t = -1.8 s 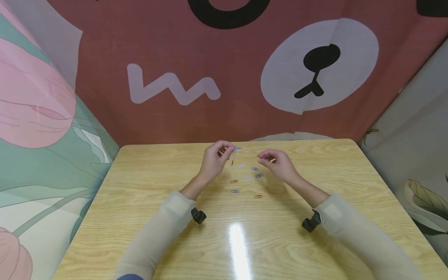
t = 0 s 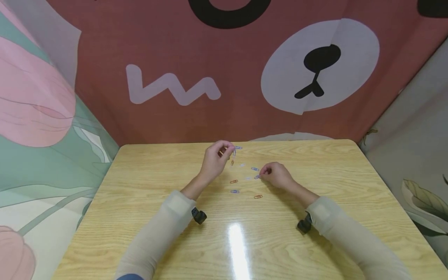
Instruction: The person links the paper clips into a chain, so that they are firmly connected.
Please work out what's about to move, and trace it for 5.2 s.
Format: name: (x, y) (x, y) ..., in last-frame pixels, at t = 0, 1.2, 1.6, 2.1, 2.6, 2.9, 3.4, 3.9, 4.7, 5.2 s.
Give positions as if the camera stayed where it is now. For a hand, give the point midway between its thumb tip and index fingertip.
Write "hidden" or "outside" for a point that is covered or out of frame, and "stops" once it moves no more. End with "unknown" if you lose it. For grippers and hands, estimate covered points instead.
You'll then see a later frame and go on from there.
blue paper clip: (258, 177) (257, 168) (259, 159) (253, 149) (244, 147) (244, 147) (245, 149) (247, 146) (244, 145) (243, 147)
right hand: (262, 177) (263, 169) (263, 160) (257, 149) (249, 147) (249, 147) (251, 148) (253, 146) (251, 146) (248, 148)

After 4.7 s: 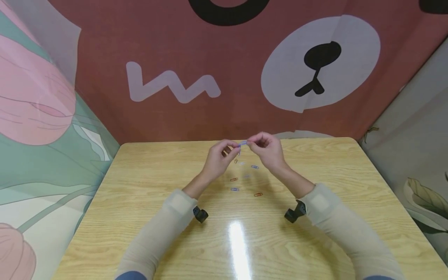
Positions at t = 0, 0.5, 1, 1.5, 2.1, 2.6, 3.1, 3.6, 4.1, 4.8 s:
blue paper clip: (255, 166) (255, 166) (255, 166) (255, 166) (255, 166) (255, 167) (254, 167) (253, 168) (254, 168) (256, 154)
right hand: (251, 143) (248, 146) (251, 148) (260, 157) (262, 166) (259, 168) (259, 168) (260, 169) (259, 166) (261, 153)

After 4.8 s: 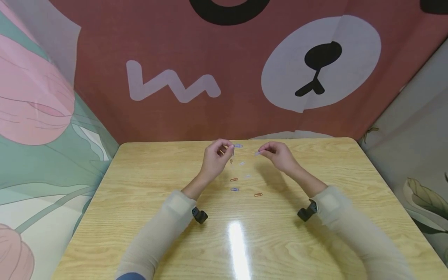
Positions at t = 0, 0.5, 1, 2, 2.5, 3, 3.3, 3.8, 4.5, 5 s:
paper clip chain: (232, 156) (234, 155) (235, 155) (234, 156) (236, 157) (238, 157) (242, 157) (235, 157) (229, 158) (221, 159)
blue paper clip: (238, 145) (239, 145) (240, 146) (239, 145) (240, 145) (240, 144) (242, 146) (236, 146) (229, 147) (221, 150)
blue paper clip: (257, 153) (253, 146) (246, 143) (246, 145) (246, 142) (245, 140) (245, 141) (241, 141) (233, 141) (226, 144)
left hand: (235, 147) (237, 147) (238, 147) (237, 146) (239, 149) (240, 148) (239, 144) (238, 143) (230, 143) (223, 146)
right hand: (262, 153) (257, 145) (249, 142) (251, 143) (251, 140) (249, 139) (249, 139) (244, 140) (253, 153) (264, 174)

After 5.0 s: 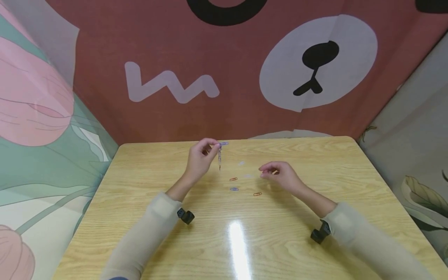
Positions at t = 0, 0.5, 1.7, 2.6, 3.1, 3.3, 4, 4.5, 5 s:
paper clip chain: (220, 159) (218, 159) (222, 158) (221, 159) (222, 159) (225, 159) (229, 160) stops
blue paper clip: (224, 144) (221, 145) (226, 144) (225, 145) (226, 145) (228, 144) (233, 145) stops
red paper clip: (257, 194) (257, 194) (256, 189) (256, 179) (258, 161) (258, 155) (245, 145) (238, 144) (239, 143)
left hand: (222, 146) (220, 147) (223, 146) (223, 147) (225, 147) (226, 147) (231, 148) stops
right hand: (262, 174) (267, 186) (262, 191) (261, 180) (263, 162) (263, 155) (249, 145) (241, 144) (244, 143)

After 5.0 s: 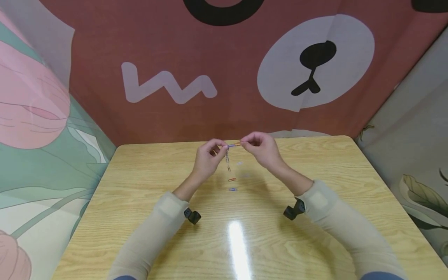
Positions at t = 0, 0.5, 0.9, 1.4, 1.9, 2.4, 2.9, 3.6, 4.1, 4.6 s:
paper clip chain: (228, 159) (226, 159) (227, 160) (235, 160) (231, 159) (226, 158) (218, 158) stops
blue paper clip: (231, 145) (230, 145) (232, 145) (234, 146) (231, 147) (226, 147) (217, 147) stops
red paper clip: (237, 144) (238, 144) (237, 142) (236, 141) (234, 141) (230, 142) (220, 142) stops
left hand: (229, 147) (228, 146) (231, 149) (233, 149) (232, 144) (227, 142) (217, 144) stops
right hand: (242, 143) (243, 143) (242, 141) (241, 140) (238, 141) (239, 144) (250, 160) (250, 177) stops

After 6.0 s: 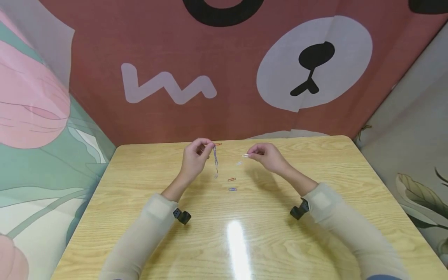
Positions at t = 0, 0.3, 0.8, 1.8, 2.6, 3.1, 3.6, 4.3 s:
red paper clip: (218, 144) (219, 145) (221, 145) (220, 144) (223, 143) (221, 146) (213, 146) (208, 147)
white paper clip: (246, 156) (241, 148) (227, 142) (226, 142) (224, 139) (223, 140) (217, 140) (211, 143)
right hand: (250, 156) (246, 149) (232, 142) (231, 142) (228, 138) (226, 140) (228, 141) (241, 156)

